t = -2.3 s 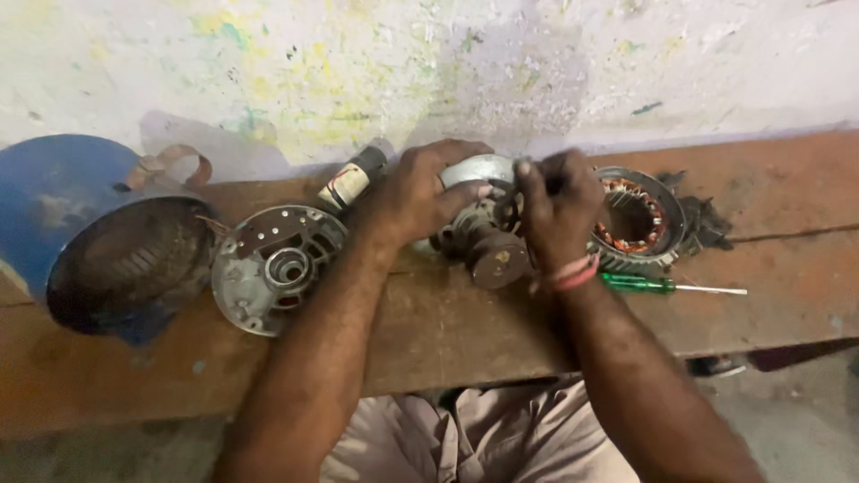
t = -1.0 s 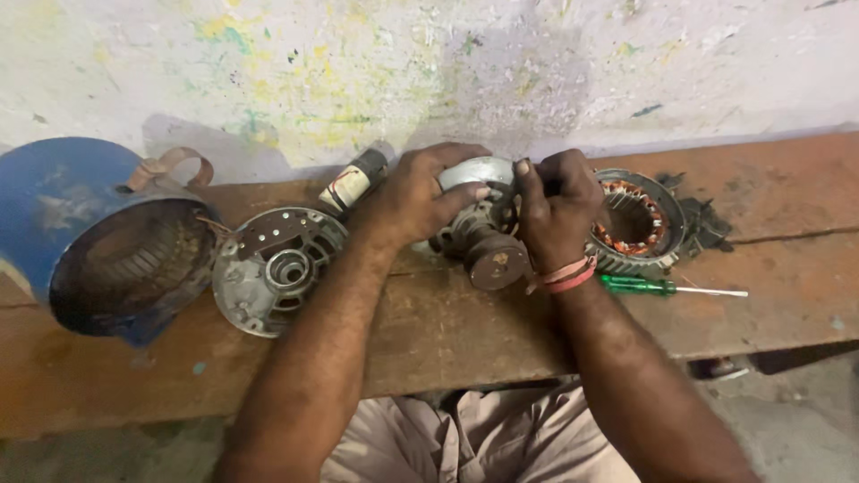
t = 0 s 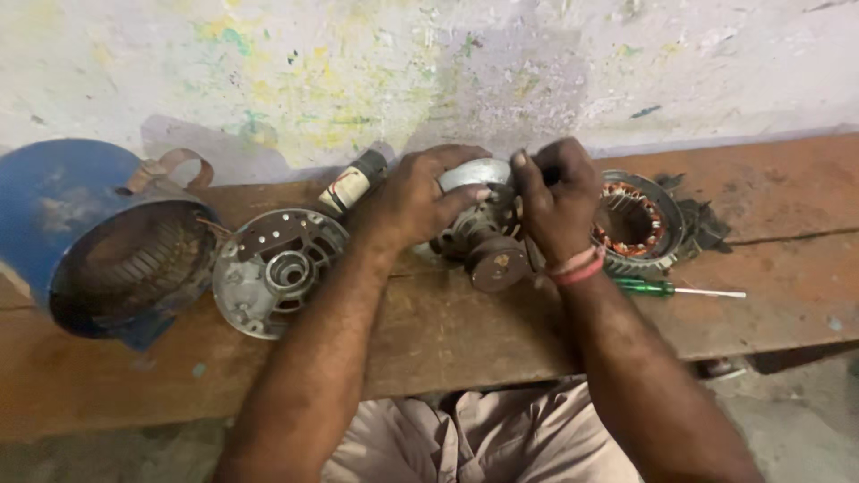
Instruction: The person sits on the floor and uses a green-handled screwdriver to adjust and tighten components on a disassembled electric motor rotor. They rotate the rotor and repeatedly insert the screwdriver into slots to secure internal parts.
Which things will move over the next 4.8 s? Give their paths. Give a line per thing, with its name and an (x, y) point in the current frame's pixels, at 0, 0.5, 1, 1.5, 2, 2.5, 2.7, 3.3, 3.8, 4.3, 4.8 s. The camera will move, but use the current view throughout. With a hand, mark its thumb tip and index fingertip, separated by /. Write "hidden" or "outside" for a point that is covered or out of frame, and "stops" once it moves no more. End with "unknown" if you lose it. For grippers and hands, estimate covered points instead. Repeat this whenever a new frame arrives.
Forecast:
small piece of green-backed sandpaper: (522, 157) (526, 166) (526, 172) (527, 163) (531, 166) (525, 173) (521, 181) (522, 170) (514, 156) (519, 151) (584, 162)
right hand: (524, 162)/(539, 179) (522, 160)/(538, 178) (523, 165)/(542, 179) (527, 170)/(543, 189) (530, 168)/(543, 187) (519, 168)/(536, 184) (520, 175)/(535, 191) (518, 158)/(538, 171) (516, 155)/(538, 177) (520, 155)/(538, 173) (592, 135)/(587, 150)

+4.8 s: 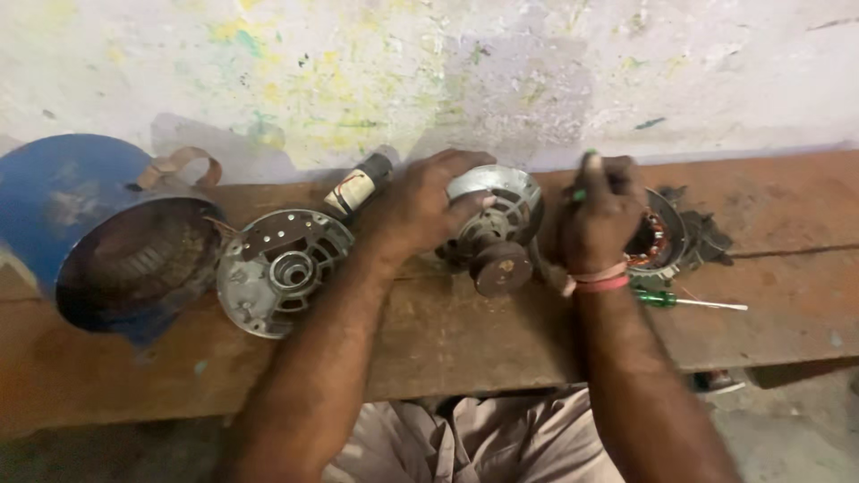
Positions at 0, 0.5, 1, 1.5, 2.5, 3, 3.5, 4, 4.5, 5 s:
small piece of green-backed sandpaper: (585, 177) (523, 206) (456, 196) (471, 153) (495, 177) (511, 176) (518, 181) (509, 164) (496, 169) (504, 166)
left hand: (491, 202)/(490, 159) (535, 245)/(523, 201) (487, 215)/(460, 213) (463, 167)/(466, 138) (488, 174)/(487, 169) (509, 185)/(500, 174) (506, 188)/(508, 172) (488, 170)/(487, 166) (489, 170)/(485, 167) (494, 166)/(493, 151)
right hand: (593, 151)/(587, 166) (531, 218)/(553, 205) (572, 178)/(570, 182) (502, 197)/(514, 179) (480, 209)/(512, 186) (479, 211)/(514, 183) (485, 205)/(511, 183) stops

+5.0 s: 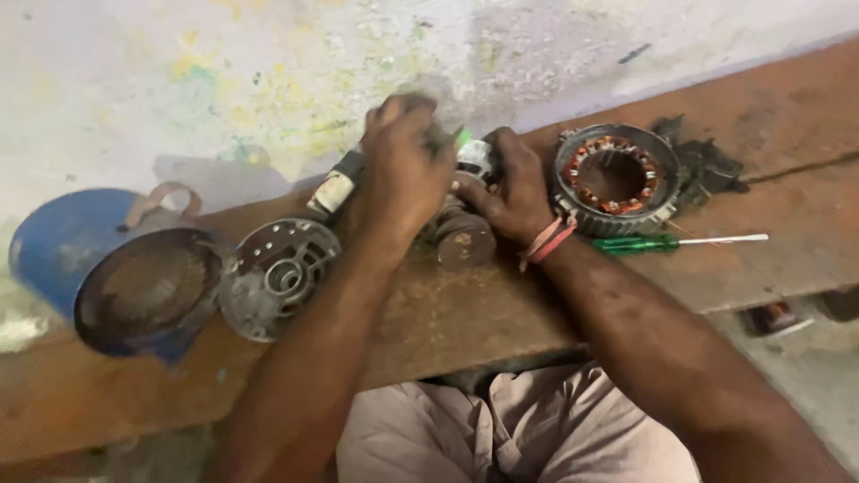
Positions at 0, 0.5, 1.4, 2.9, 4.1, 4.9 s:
motor rotor with silver end cover and rusty pulley: (463, 204) (470, 208) (462, 204) (451, 198) (432, 204) (434, 201)
small piece of green-backed sandpaper: (460, 138) (469, 151) (449, 112) (522, 116) (458, 147) (438, 152)
left hand: (452, 140)/(444, 125) (461, 148)/(453, 157) (434, 132)/(429, 131) (451, 186)/(422, 140) stops
right hand: (458, 181)/(483, 153) (461, 177)/(484, 149) (453, 190)/(485, 160) (519, 117)/(525, 139) (474, 162)/(446, 142) (474, 174)/(446, 157)

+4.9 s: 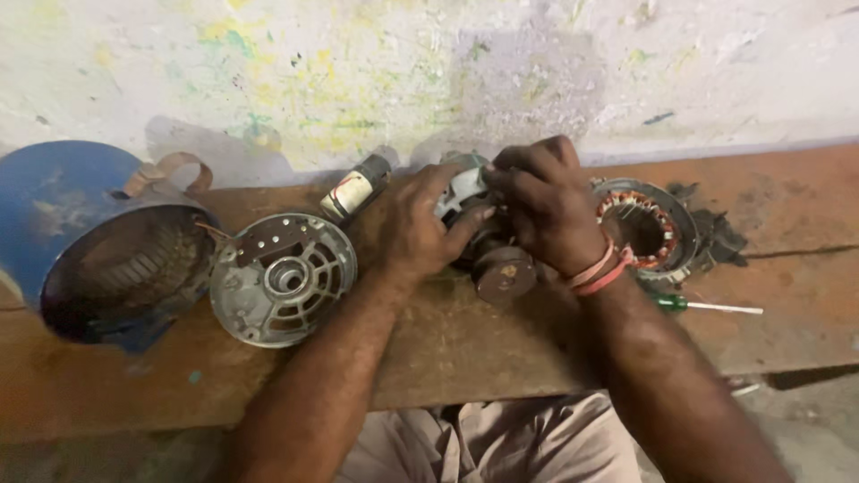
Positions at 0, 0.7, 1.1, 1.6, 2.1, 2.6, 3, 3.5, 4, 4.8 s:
small piece of green-backed sandpaper: (490, 174) (493, 176) (494, 174) (524, 179) (494, 179) (516, 181) (520, 182) (509, 181) (498, 177) (540, 181)
right hand: (521, 203)/(500, 182) (522, 200)/(501, 179) (526, 197)/(505, 178) (528, 185)/(509, 166) (521, 195)/(498, 181) (519, 190)/(508, 183) (526, 188)/(508, 175) (519, 194)/(508, 183) (517, 199)/(507, 184) (533, 191)/(527, 177)

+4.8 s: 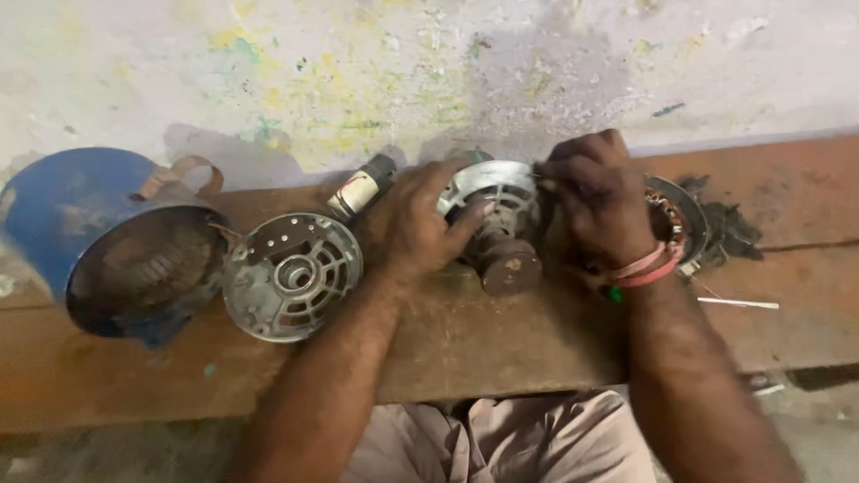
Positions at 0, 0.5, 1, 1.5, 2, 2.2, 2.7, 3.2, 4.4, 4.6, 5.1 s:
small piece of green-backed sandpaper: (540, 169) (500, 169) (514, 176) (523, 174) (496, 175) (586, 144) (546, 149) (548, 142) (534, 173) (529, 175) (535, 170)
left hand: (489, 200)/(472, 155) (488, 198)/(470, 152) (490, 199)/(475, 155) (485, 199)/(472, 155) (491, 199)/(476, 153) (489, 198)/(476, 151) (495, 197)/(477, 145) (474, 177)/(461, 151) (484, 193)/(469, 152) (490, 200)/(470, 145) (492, 201)/(475, 154)
right hand: (533, 180)/(526, 165) (519, 185)/(507, 166) (519, 184)/(506, 179) (530, 183)/(520, 179) (530, 198)/(504, 181) (587, 148)/(578, 139) (550, 146)/(543, 170) (554, 146)/(549, 161) (534, 176)/(548, 167) (532, 178)/(549, 178) (530, 173)/(558, 178)

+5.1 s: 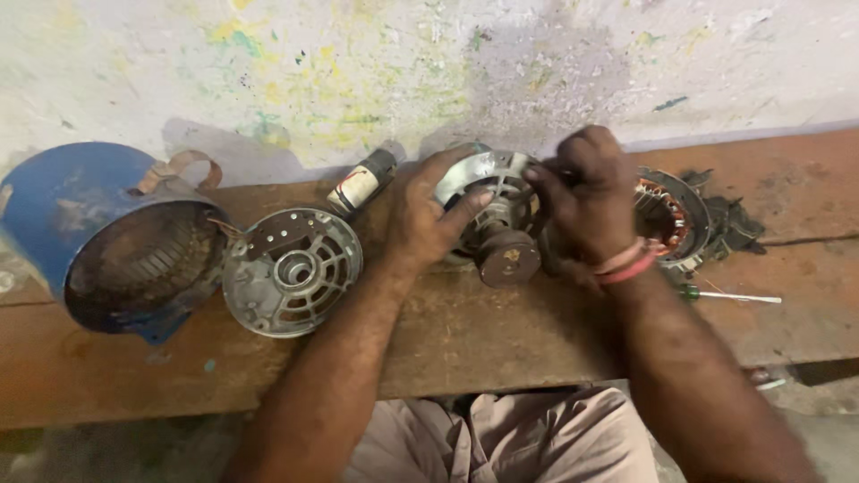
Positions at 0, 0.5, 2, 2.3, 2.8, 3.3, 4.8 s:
small piece of green-backed sandpaper: (533, 168) (512, 163) (542, 172) (541, 177) (527, 148) (536, 179) (530, 146)
right hand: (528, 170)/(556, 175) (517, 173)/(548, 172) (531, 169)/(552, 171) (527, 173)/(549, 174) (535, 158)/(557, 163) (523, 170)/(549, 174) (534, 150)/(551, 163)

